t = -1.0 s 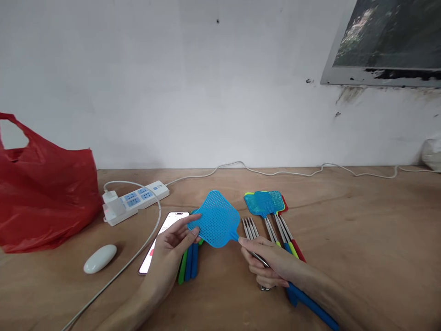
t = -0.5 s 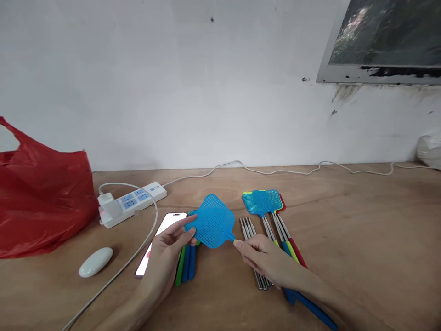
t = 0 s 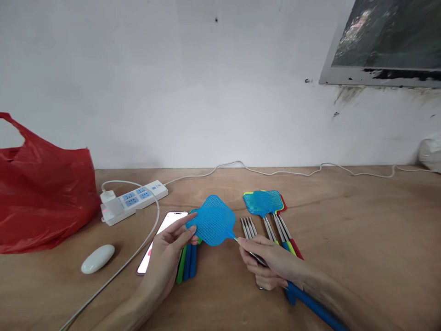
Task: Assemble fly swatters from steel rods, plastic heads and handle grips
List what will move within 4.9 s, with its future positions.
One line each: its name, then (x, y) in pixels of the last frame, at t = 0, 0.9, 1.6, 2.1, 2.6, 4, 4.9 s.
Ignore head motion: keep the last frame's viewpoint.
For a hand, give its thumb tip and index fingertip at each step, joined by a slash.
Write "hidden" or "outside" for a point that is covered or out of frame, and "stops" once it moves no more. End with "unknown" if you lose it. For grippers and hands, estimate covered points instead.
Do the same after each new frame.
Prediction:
blue mesh swatter head: (213, 221) (213, 248) (210, 218) (221, 222) stops
blue handle grip: (317, 308) (302, 300) (289, 292) (291, 295) (289, 293) (212, 254) (202, 241)
steel rod: (260, 260) (262, 247) (267, 229) (266, 231) (266, 231) (252, 227) (265, 232)
left hand: (198, 226)/(195, 214) (202, 227)/(196, 233) (204, 237)/(205, 222) (201, 239)/(207, 226) (209, 249)/(216, 231) (217, 256)/(213, 262) (206, 241)/(205, 242)
right hand: (236, 238)/(253, 265) (240, 238)/(232, 249) (247, 224)/(241, 221) (247, 227)/(242, 229) (256, 215)/(251, 231) (257, 214)/(248, 227) (274, 206)/(274, 218)

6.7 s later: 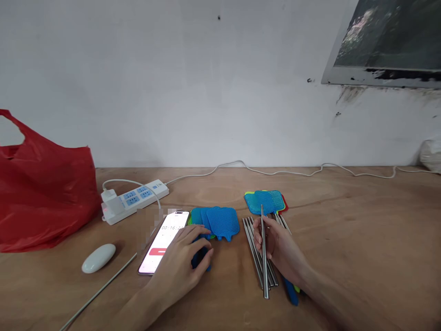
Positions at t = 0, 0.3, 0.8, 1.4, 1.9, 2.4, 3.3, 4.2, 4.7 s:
steel rod: (265, 253) (265, 254) (274, 249) (269, 259) (275, 253) (252, 236) (234, 243) (236, 265) (240, 278)
left hand: (209, 248)/(212, 252) (210, 248)/(209, 257) (210, 252)/(212, 261) (208, 245)/(214, 240) (207, 246)/(212, 249) (212, 251)/(213, 265) (213, 253)/(206, 265) (218, 271)/(216, 278) (217, 282)/(212, 295)
right hand: (260, 215)/(255, 227) (260, 214)/(254, 226) (259, 216)/(249, 223) (243, 237)/(242, 254) (257, 213)/(257, 238) (261, 212)/(257, 224) (243, 234)/(250, 240) (246, 264)/(259, 279) (266, 275)/(277, 288)

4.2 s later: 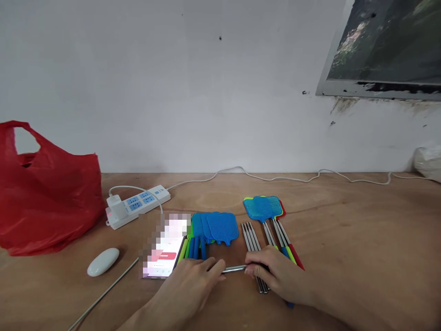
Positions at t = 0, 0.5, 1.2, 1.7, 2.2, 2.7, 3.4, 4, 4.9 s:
steel rod: (236, 268) (240, 282) (238, 293) (237, 281) (237, 283) (237, 291) (233, 286) (234, 274) (242, 276)
left hand: (218, 275)/(216, 281) (218, 285)/(212, 298) (221, 299)/(210, 315) (213, 287)/(200, 302) (233, 292)/(231, 297) (221, 296)/(218, 304) (220, 289)/(208, 307) (200, 281)/(192, 294) (200, 283)/(196, 298)
right hand: (245, 268)/(257, 282) (264, 278)/(275, 292) (258, 290)/(270, 308) (269, 279)/(282, 297) (250, 284)/(265, 301) (261, 286)/(275, 309) (270, 280)/(281, 301) (284, 271)/(286, 279) (295, 273)/(304, 299)

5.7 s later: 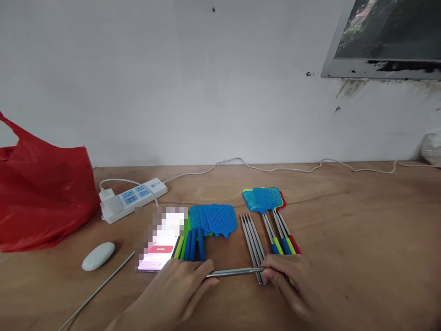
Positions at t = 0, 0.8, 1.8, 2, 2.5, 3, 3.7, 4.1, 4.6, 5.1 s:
steel rod: (233, 272) (238, 263) (271, 247) (268, 249) (273, 268) (274, 267) (270, 250) stops
red mesh swatter head: (283, 199) (283, 199) (283, 199) (283, 199) (283, 199) (283, 199) (283, 199) (281, 197) (280, 199) (282, 171)
red handle grip: (295, 245) (295, 245) (295, 245) (295, 245) (295, 245) (295, 245) (295, 245) (301, 265) (303, 262) (288, 248)
steel rod: (285, 222) (285, 222) hidden hidden hidden hidden hidden (282, 220) (285, 221) (287, 205)
left hand: (216, 277)/(208, 289) (227, 275)/(216, 285) (214, 253)/(206, 268) (215, 253)/(208, 268) (213, 255)/(206, 267) stops
right hand: (262, 268)/(274, 292) (253, 243)/(247, 249) (254, 210)/(252, 204) (256, 212)/(252, 207) (248, 236)/(245, 208) (254, 236)/(247, 208) (272, 217)/(271, 216) (285, 221)/(284, 218) (283, 220)/(281, 212) (280, 203)/(282, 195)

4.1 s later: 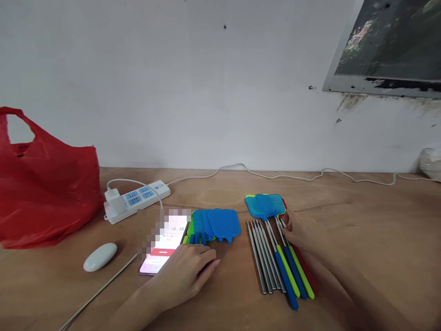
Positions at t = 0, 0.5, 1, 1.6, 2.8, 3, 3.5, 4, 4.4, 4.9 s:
red mesh swatter head: (285, 204) (284, 206) (286, 178) (242, 211) (262, 197) (249, 202) (225, 239) (211, 219) (223, 242) (230, 222)
red handle grip: (308, 272) (309, 269) (297, 252) (333, 288) (276, 306) (309, 305) (319, 315) (311, 314) (292, 304) (290, 303)
steel rod: (285, 228) (288, 229) (290, 213) (282, 243) (268, 250) (279, 252) (268, 273) (268, 267) (278, 249) (281, 249)
left hand: (217, 260)/(207, 275) (216, 261)/(207, 274) (216, 261)/(207, 274) (216, 259)/(206, 273) (213, 253)/(204, 268) (212, 250)/(204, 265) (212, 233)/(204, 249) (199, 219)/(196, 232) (210, 227)/(201, 246) (213, 235)/(212, 225)
right hand: (288, 229)/(287, 226) (285, 227)/(284, 220) (284, 210)/(285, 202) (259, 222)/(263, 228) (264, 220)/(260, 235) (263, 222)/(267, 242) (242, 252)/(258, 271) (246, 246)/(261, 266) (257, 236)/(251, 236) (260, 232)/(250, 230)

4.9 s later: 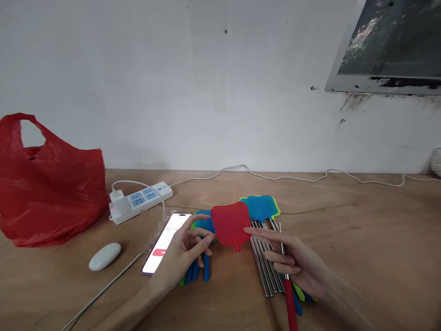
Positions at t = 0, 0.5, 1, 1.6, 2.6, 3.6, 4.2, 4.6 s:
red handle grip: (291, 306) (290, 308) (268, 299) (229, 261) (211, 253) (210, 252) (211, 264) (212, 262)
steel rod: (283, 251) (281, 253) (285, 245) (263, 239) (271, 233) (266, 241) (265, 244) (262, 252)
left hand: (215, 236)/(214, 226) (213, 236)/(212, 225) (209, 235)/(212, 231) (227, 267)/(224, 270) (220, 247)/(215, 252) (209, 246)/(212, 227) (215, 253)/(217, 260) (216, 258)/(215, 268)
right hand: (262, 234)/(251, 232) (263, 235)/(251, 229) (270, 220)/(275, 241) (262, 228)/(260, 239) (281, 214)/(281, 223) (273, 218)/(271, 228) (270, 218)/(269, 230) (265, 220)/(263, 233)

